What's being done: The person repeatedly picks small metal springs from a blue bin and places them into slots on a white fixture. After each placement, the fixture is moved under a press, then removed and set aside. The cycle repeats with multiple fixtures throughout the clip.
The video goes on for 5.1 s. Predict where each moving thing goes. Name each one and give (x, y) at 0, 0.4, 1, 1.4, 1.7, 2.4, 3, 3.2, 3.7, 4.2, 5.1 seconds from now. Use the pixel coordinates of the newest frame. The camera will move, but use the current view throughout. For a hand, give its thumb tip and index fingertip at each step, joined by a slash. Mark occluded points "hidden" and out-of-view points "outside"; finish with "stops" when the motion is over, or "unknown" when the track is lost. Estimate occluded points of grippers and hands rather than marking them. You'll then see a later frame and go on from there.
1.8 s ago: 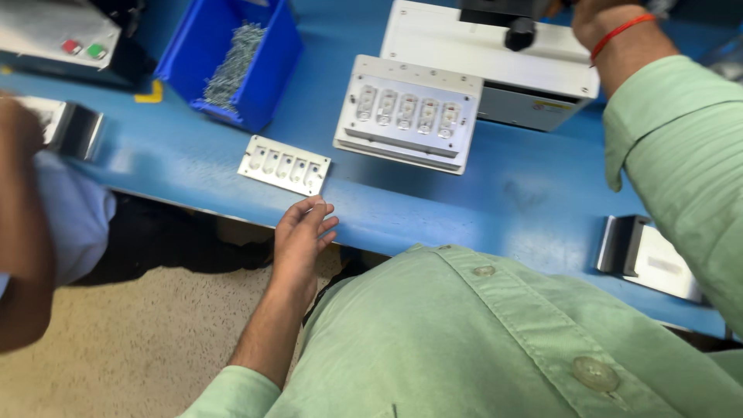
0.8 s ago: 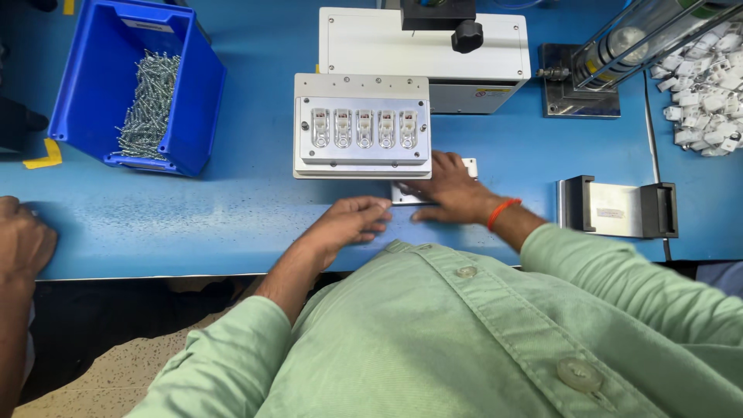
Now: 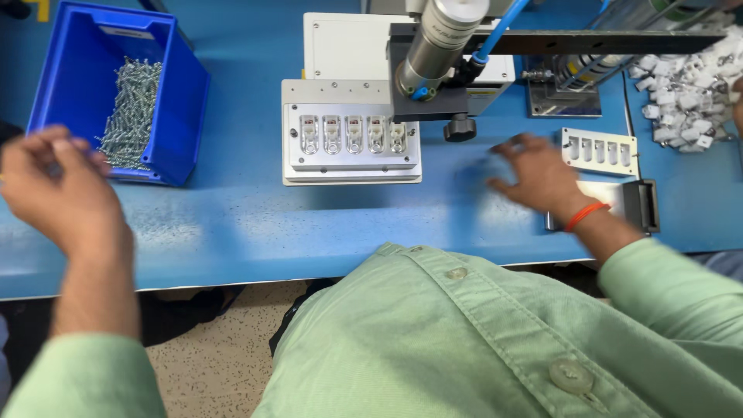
handful of small metal springs: hidden hidden (104, 103) (119, 113) (137, 103) (122, 98) (113, 92) (83, 89) (174, 119) (389, 159) (434, 181)
left hand: (66, 143)/(63, 132) (153, 129)/(153, 105) (105, 94)/(110, 92) (93, 101)/(122, 93) (121, 84)/(135, 87) (99, 80)/(122, 72) (105, 93)/(115, 82) (70, 90)/(78, 73) (173, 125)/(178, 103) (401, 150)/(411, 128) (454, 181)/(473, 185)
right hand: (491, 185)/(495, 150) (437, 256)/(451, 177) (430, 251)/(446, 175) (432, 253)/(446, 175) (433, 254)/(448, 175) (436, 249)/(451, 172) (442, 254)/(456, 175) (440, 253)/(453, 176) (492, 192)/(481, 185) (431, 162)/(426, 128) (497, 114)/(493, 105)

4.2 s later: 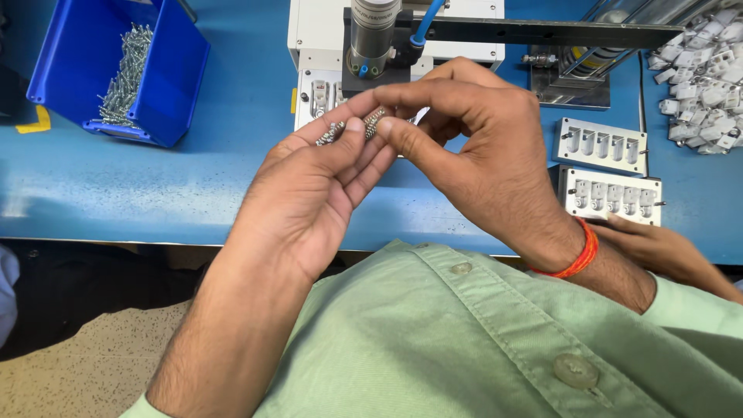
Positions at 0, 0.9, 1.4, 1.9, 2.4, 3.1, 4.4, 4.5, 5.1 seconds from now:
handful of small metal springs: (351, 128) (399, 154) (379, 143) (384, 144) (384, 139) (325, 156) (313, 163) (306, 160) (300, 144)
small metal spring: hidden hidden hidden hidden (415, 142) (472, 89) (388, 80) (370, 84) (360, 99)
left hand: (359, 118)/(377, 98) (416, 153)/(441, 160) (392, 134)/(414, 141) (400, 129)/(418, 143) (397, 124)/(419, 134) (343, 142)/(362, 148) (303, 145)/(319, 143) (293, 144)/(309, 141) (283, 133)/(300, 134)
right hand: (382, 129)/(377, 92) (463, 84)/(461, 75) (468, 92)/(472, 82) (449, 129)/(448, 107) (437, 136)/(437, 125) (461, 97)/(461, 83) (404, 78)/(407, 71) (383, 82)/(386, 77) (369, 99)/(371, 89)

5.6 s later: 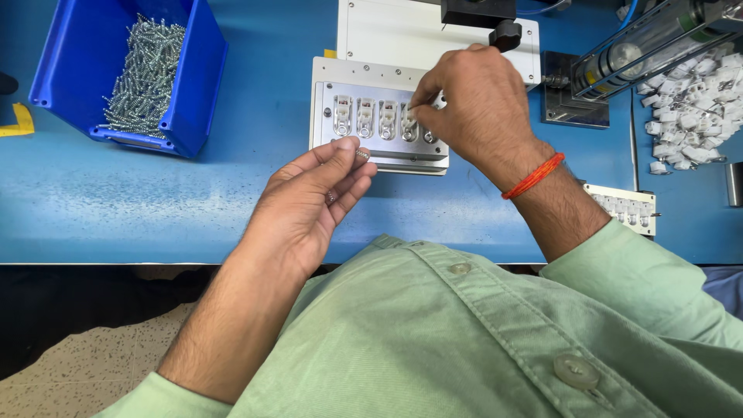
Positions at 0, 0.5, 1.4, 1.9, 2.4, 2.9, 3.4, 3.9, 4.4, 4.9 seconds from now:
handful of small metal springs: (359, 156) (360, 174) (347, 149) (376, 135) (376, 132) (378, 140) (386, 145) (380, 137) (390, 153) (419, 162)
small metal spring: hidden (385, 131) (382, 122) (380, 116) (384, 116) (376, 119) (386, 120) (379, 113) (379, 130) (371, 119)
left hand: (347, 145)/(356, 145) (372, 120)/(388, 125) (339, 139)/(352, 119) (365, 129)/(378, 118) (371, 129)/(380, 115) (362, 126)/(384, 116) (372, 127)/(390, 125) (366, 127)/(380, 114) (374, 138)/(392, 140) (395, 141)/(410, 131)
right hand: (422, 114)/(422, 105) (394, 141)/(396, 121) (384, 134)/(381, 113) (395, 118)/(390, 114) (401, 114)/(391, 117) (395, 122)/(389, 107) (399, 119)/(394, 108) (395, 112)/(388, 107) (388, 128)/(387, 116) (410, 101)/(392, 105)

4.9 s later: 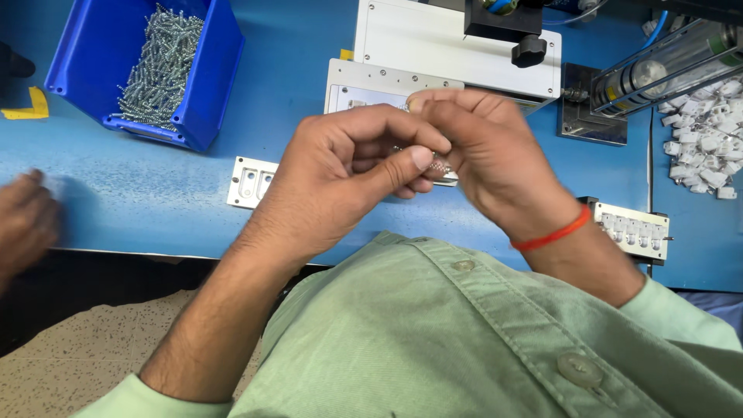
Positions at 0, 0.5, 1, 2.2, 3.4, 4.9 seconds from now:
metal five-slot fixture loaded with white parts: (377, 100) (377, 100) (377, 100) (377, 100) (280, 82) hidden
metal five-slot fixture loaded with white parts: (630, 232) (630, 232) (630, 232) (630, 232) hidden (554, 172)
handful of small metal springs: (434, 166) (356, 157) (350, 135) hidden hidden hidden
small metal spring: hidden hidden (355, 132) (362, 87) hidden hidden
left hand: (412, 143)/(427, 134) (341, 151)/(356, 142) (337, 125)/(354, 121) (363, 152)/(373, 151) (283, 103)/(312, 135) (292, 151)/(286, 165)
right hand: (428, 104)/(409, 108) (388, 110)/(386, 99) (367, 138)/(367, 125) (378, 86)/(377, 77) (314, 139)/(318, 38) (563, 217)/(568, 146)

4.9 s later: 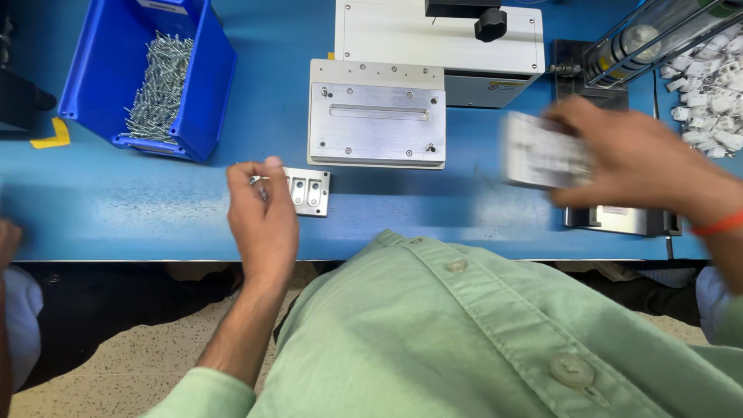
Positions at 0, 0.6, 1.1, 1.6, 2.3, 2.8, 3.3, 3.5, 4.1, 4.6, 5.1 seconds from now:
metal five-slot fixture loaded with white parts: (555, 154) (376, 116) (386, 111) stops
empty white five-slot fixture: (295, 192) (295, 192) (295, 192) (295, 192) (373, 191) (550, 136) (554, 124) (549, 128) (619, 126) stops
left hand: (276, 160)/(274, 174) (326, 136)/(306, 147) (314, 165)/(314, 175) (228, 220)/(222, 224) (343, 215)/(343, 199) (284, 214)/(291, 222) (302, 204)/(309, 210) (301, 204)/(308, 209) (164, 127)/(173, 130) (181, 113)/(175, 91) (179, 112)/(180, 101)
right hand: (566, 200)/(565, 125) (382, 161)/(373, 81) outside outside (372, 228)/(348, 183) (559, 167)/(532, 116) (560, 159)/(533, 123) (559, 151)/(542, 133) (513, 185)/(514, 164) (456, 236)/(468, 186) (455, 235)/(466, 186)

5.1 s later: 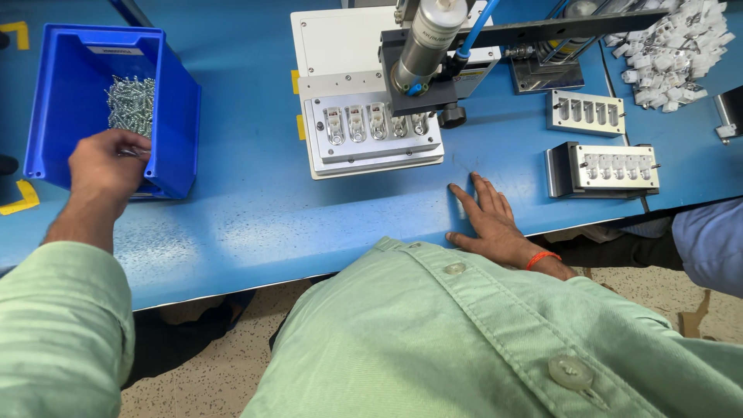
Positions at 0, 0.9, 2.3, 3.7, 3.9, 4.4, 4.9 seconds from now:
handful of small metal springs: (130, 151) (98, 138) (357, 158) (415, 163) (410, 167) hidden hidden
small metal spring: hidden hidden hidden hidden hidden (471, 163) (502, 117)
left hand: (149, 157)/(148, 145) (50, 107)/(77, 102) (334, 108)/(381, 88) (427, 170)/(452, 179) (424, 176)/(450, 182) (471, 174)/(485, 192) (458, 160)/(470, 160)
right hand: (449, 240)/(452, 189) (448, 241)/(451, 188) (392, 129)/(392, 111) (472, 107)/(471, 101) (472, 111)/(469, 101) (488, 167)/(480, 152) (508, 103)/(509, 94)

